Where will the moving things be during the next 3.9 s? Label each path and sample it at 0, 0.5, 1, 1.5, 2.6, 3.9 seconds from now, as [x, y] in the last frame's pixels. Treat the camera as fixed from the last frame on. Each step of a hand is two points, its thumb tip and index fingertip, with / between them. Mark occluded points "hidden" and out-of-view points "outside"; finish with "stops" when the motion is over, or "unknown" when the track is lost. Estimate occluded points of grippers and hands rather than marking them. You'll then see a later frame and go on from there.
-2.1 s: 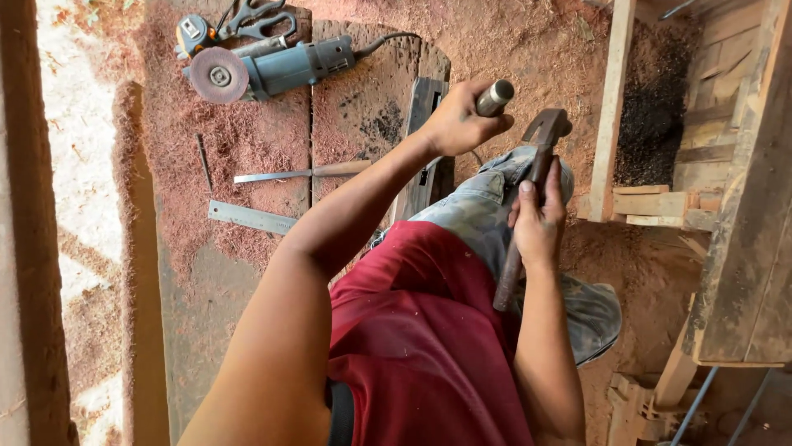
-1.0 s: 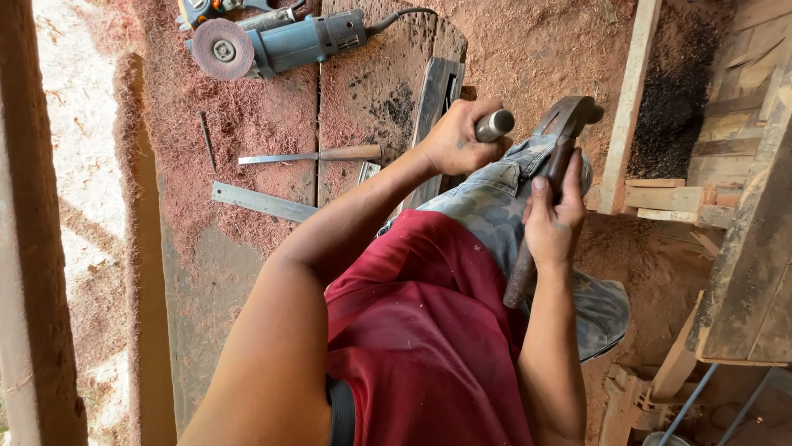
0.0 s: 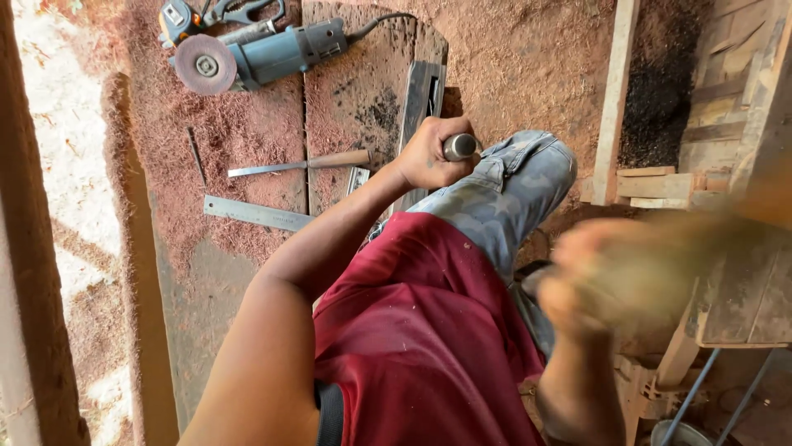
claw hammer with dark wooden handle: [643, 260] [629, 252] [517, 193] [523, 192] [525, 188] [486, 209]
chisel with metal-capped dark handle: [453, 150] [448, 156] [436, 196] [458, 69] [469, 104] [432, 170]
left hand: [472, 162]/[472, 152] [474, 164]/[472, 151] [439, 195]/[459, 161] [478, 76]/[472, 34] [481, 128]/[482, 81] [456, 187]/[469, 143]
right hand: [572, 241]/[623, 213] [544, 247]/[578, 209] [509, 201]/[535, 166] [512, 202]/[539, 168] [513, 202]/[539, 168] [472, 238]/[494, 192]

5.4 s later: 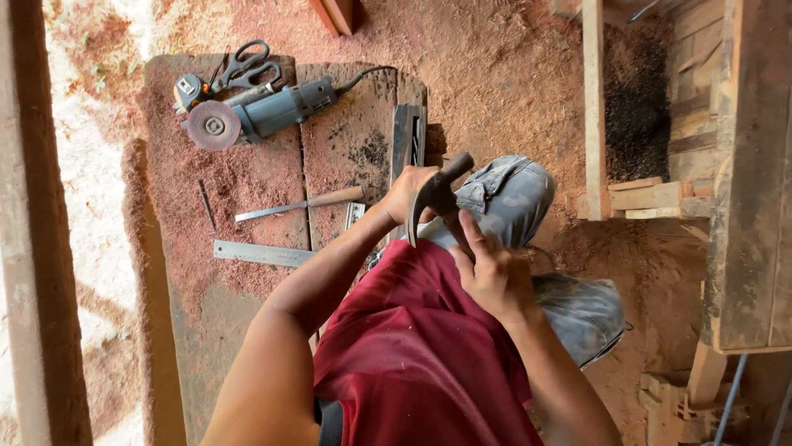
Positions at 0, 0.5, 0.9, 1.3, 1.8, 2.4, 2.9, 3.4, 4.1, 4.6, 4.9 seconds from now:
claw hammer with dark wooden handle: [454, 225] [492, 261] [499, 230] [550, 247] [720, 320] [527, 234] [553, 235] [751, 296] [499, 192] stops
chisel with metal-capped dark handle: hidden [422, 200] [412, 106] [431, 140] [417, 165] [432, 191] [429, 136] [422, 146] [429, 184] [426, 105] [427, 109]
left hand: [452, 206]/[443, 195] [445, 209]/[433, 201] [442, 117]/[431, 116] [463, 148]/[450, 147] [441, 170]/[429, 169] [445, 206]/[443, 194] [457, 143]/[443, 143] [444, 154]/[433, 153] [448, 196]/[439, 186] [456, 110]/[440, 115] [457, 113]/[440, 119]
right hand: [453, 253]/[461, 214] [498, 273]/[501, 256] [483, 255]/[511, 217] [524, 258]/[565, 215] [650, 292]/[742, 303] [501, 245]/[536, 211] [530, 246]/[575, 208] [643, 271]/[656, 254] [485, 195]/[509, 164] stops

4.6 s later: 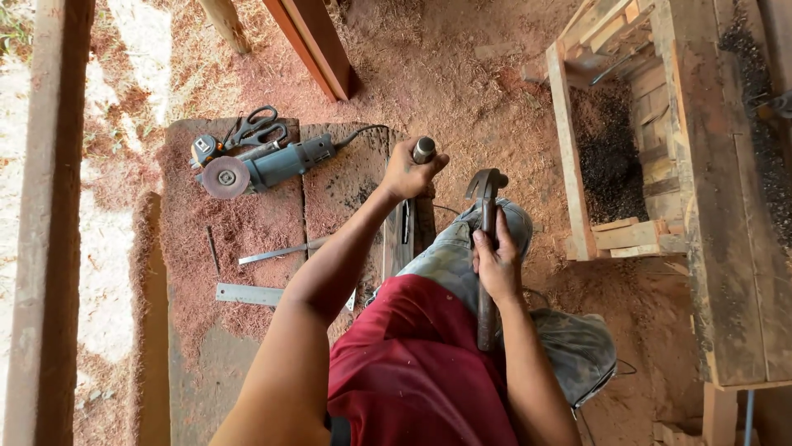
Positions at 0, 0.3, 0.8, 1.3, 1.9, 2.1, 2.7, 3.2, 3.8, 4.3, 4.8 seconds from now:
claw hammer with dark wooden handle: [488, 229] [488, 228] [495, 226] [445, 226] [492, 214] stops
chisel with metal-capped dark handle: [421, 156] [422, 159] [420, 172] [419, 215] [418, 263] [407, 196] [400, 150] [399, 152] [399, 160] [402, 168] [404, 146]
left hand: [448, 159]/[434, 164] [448, 162]/[433, 167] [443, 175]/[432, 178] [437, 186]/[432, 178] [436, 280]/[436, 251] [433, 209]/[429, 190] [428, 143]/[416, 148] [427, 150]/[414, 155] [427, 161]/[415, 163] [428, 169]/[415, 170] [430, 148]/[417, 152]
right hand: [476, 231]/[496, 205] [476, 232]/[496, 205] [480, 226]/[502, 194] [443, 236]/[453, 195] [469, 217]/[490, 187] stops

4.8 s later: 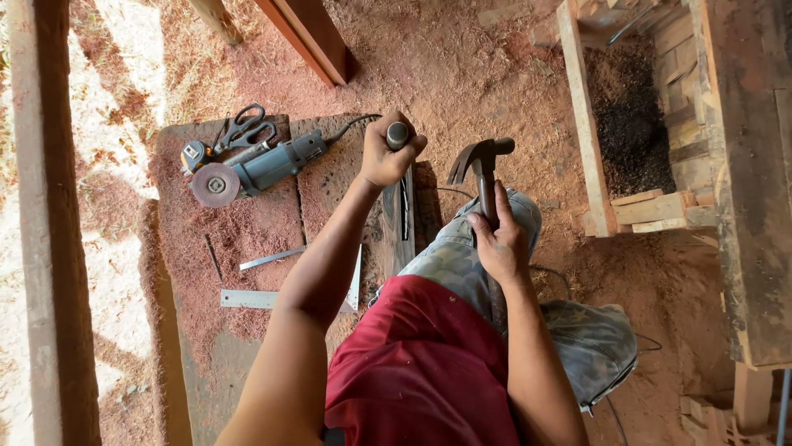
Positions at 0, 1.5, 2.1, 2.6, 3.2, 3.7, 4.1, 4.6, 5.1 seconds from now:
claw hammer with dark wooden handle: [489, 207] [488, 209] [486, 209] [488, 209] [489, 207] [482, 198] [452, 177] [472, 208] [504, 213]
chisel with metal-capped dark handle: [397, 139] [401, 158] [404, 156] [405, 168] [406, 164] [410, 152] [398, 161] [384, 171] [393, 172]
left hand: [426, 140]/[412, 145] [425, 159]/[416, 160] [430, 159]/[420, 159] [430, 169]/[420, 169] [429, 166]/[421, 165] [438, 152]/[422, 153] [433, 153]/[426, 147] [408, 163]/[401, 158] [420, 162]/[410, 167]
right hand: [470, 213]/[492, 181] [468, 217]/[492, 184] [467, 219]/[490, 185] [469, 219]/[492, 184] [471, 225]/[494, 184] [462, 221]/[485, 175] [449, 201]/[457, 159] [465, 218]/[473, 180] [491, 217]/[509, 185]

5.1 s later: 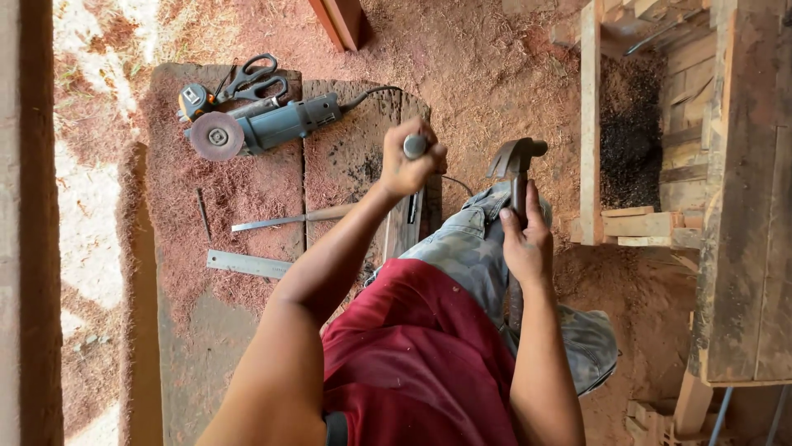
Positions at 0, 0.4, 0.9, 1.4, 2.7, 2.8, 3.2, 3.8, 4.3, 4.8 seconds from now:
claw hammer with dark wooden handle: [519, 206] [517, 208] [511, 206] [511, 206] [534, 164] [487, 152] [526, 150] [457, 150] [508, 194] [502, 195]
chisel with metal-capped dark handle: [415, 150] [427, 184] [406, 118] [424, 92] [427, 117] [423, 116] [433, 114] [421, 102] [410, 90] [426, 104]
left hand: [445, 143]/[433, 146] [442, 178]/[437, 176] [437, 117]/[425, 122] [448, 94]/[438, 98] [448, 122]/[436, 120] [448, 121]/[436, 120] [447, 123]/[437, 120] [454, 120]/[442, 117] [445, 94]/[425, 101] [455, 109]/[440, 112]
right hand: [506, 209]/[528, 179] [499, 210]/[523, 180] [496, 215]/[521, 183] [497, 216]/[521, 184] [506, 174]/[542, 133] [485, 167]/[502, 123] [497, 164]/[529, 122] [465, 167]/[472, 128] [496, 203]/[512, 171] [489, 204]/[508, 172]

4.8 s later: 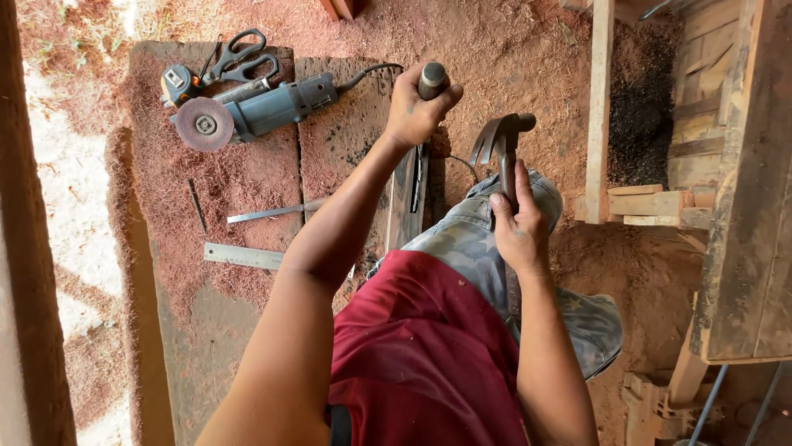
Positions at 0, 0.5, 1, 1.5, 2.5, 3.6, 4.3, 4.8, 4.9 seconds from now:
claw hammer with dark wooden handle: [509, 186] [508, 185] [506, 176] [463, 148] [461, 161] [518, 186] stops
chisel with metal-capped dark handle: [429, 85] [429, 80] [424, 97] hidden hidden [394, 143] [420, 123] [413, 130] [409, 143]
left hand: [462, 92]/[445, 95] [462, 89]/[446, 91] [453, 104]/[434, 105] [444, 116]/[436, 115] [457, 120]/[449, 107] [425, 152]/[418, 146] [450, 127]/[437, 130] [442, 127]/[430, 132] [439, 140]/[427, 144]
right hand: [495, 194]/[516, 161] [494, 195]/[514, 162] [493, 188]/[513, 152] [473, 175]/[476, 127] [461, 187]/[470, 139] [506, 196]/[522, 162] stops

